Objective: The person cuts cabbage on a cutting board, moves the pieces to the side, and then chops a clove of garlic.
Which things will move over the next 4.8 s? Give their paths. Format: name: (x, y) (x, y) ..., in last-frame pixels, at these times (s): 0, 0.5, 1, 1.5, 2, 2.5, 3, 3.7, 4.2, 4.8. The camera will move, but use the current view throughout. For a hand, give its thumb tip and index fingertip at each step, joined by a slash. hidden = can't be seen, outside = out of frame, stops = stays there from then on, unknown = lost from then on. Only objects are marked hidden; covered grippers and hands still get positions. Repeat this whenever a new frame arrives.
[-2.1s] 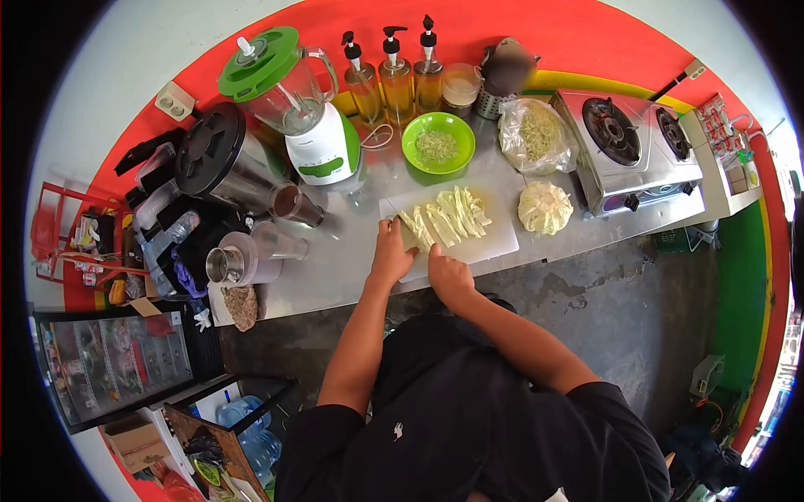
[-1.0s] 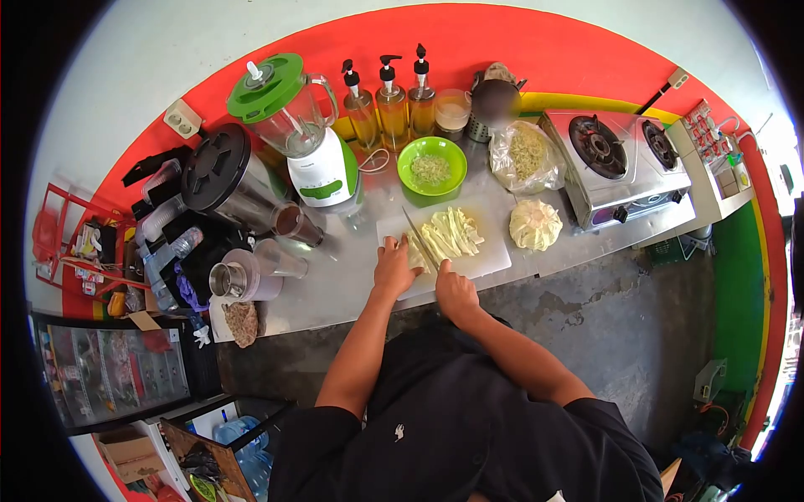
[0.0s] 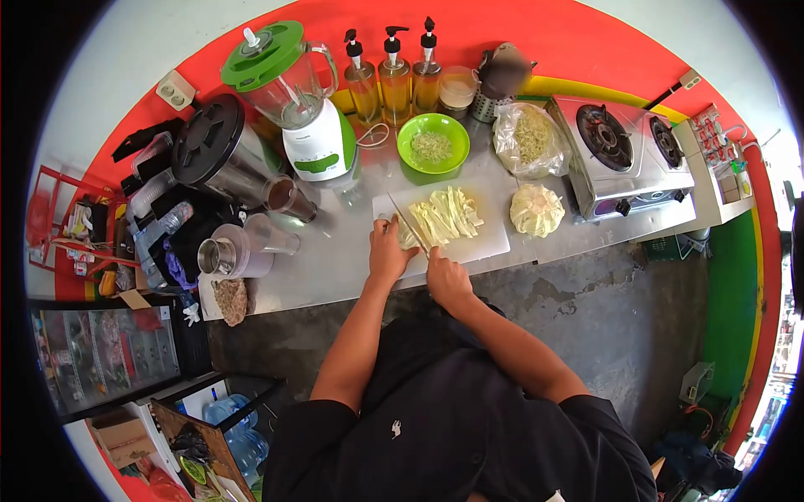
left hand: (418, 248)/(396, 212) (409, 240)/(394, 215) (400, 236)/(395, 222) (402, 238)/(398, 225) (400, 235)/(392, 222) (398, 237)/(392, 228) stops

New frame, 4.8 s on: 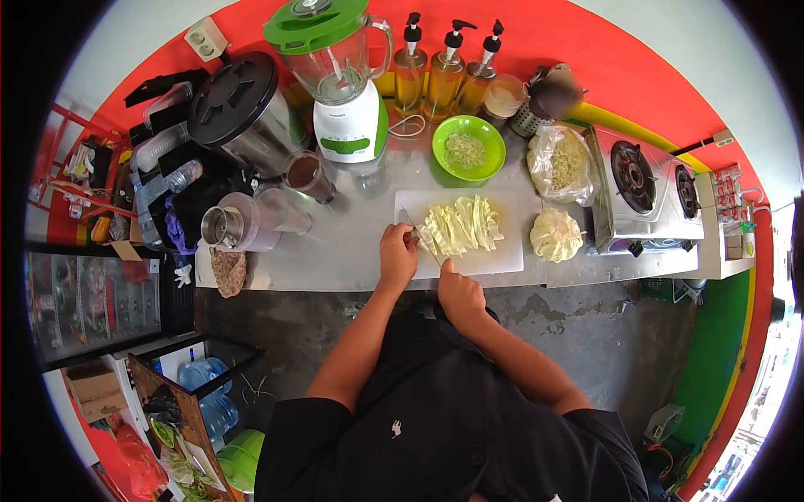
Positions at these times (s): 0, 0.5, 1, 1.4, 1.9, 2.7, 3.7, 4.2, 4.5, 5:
kitchen knife: (427, 246) (423, 235) (513, 235) (470, 234) (440, 235) (482, 235) (471, 236) (471, 236) (470, 236) (466, 232)
bunch of cabbage strips: (460, 227) (460, 227) (460, 227) (444, 228) (414, 232) (392, 233) stops
small pale vegetable piece (garlic clove or cabbage core): (411, 237) (406, 239) (401, 261) (395, 278) (398, 244) (391, 255) (464, 237) stops
left hand: (414, 235)/(411, 228) (413, 235)/(409, 231) (395, 254)/(391, 245) (389, 274)/(388, 259) (400, 276)/(405, 251) (390, 261)/(389, 245) (463, 235)/(464, 232) (464, 238)/(464, 236) stops
right hand: (449, 276)/(452, 272) (450, 265)/(453, 256) (521, 268)/(528, 257) (472, 270)/(483, 257) (449, 274)/(458, 261) (489, 269)/(497, 257) (484, 275)/(489, 267) (482, 275)/(486, 264) stops

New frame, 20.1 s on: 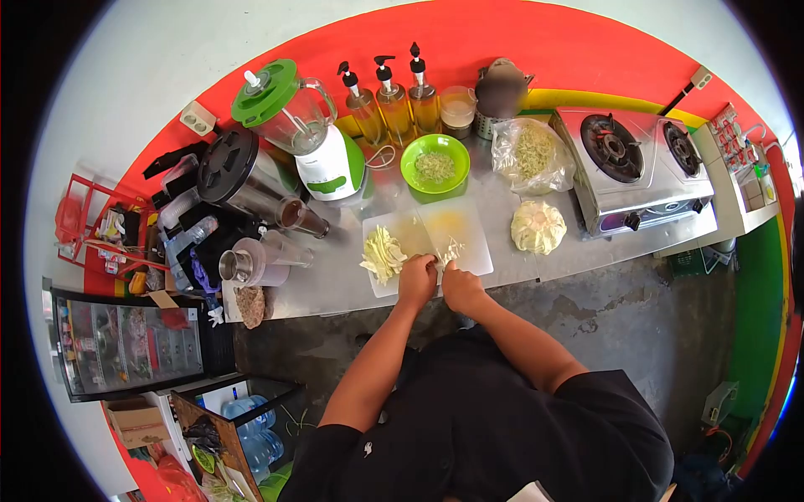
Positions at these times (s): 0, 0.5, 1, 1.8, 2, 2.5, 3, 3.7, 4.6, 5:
kitchen knife: (435, 247) (435, 246) (434, 248) (432, 248) (433, 249) (432, 250) (453, 238) (444, 249) stops
right hand: (452, 285)/(455, 271) (451, 282)/(456, 268) (450, 285)/(455, 270) (445, 286)/(454, 270) (449, 282)/(454, 268) (448, 282)/(452, 268) (470, 273)/(475, 260) (457, 289)/(464, 277) (452, 279)/(458, 266) (453, 278)/(458, 264)

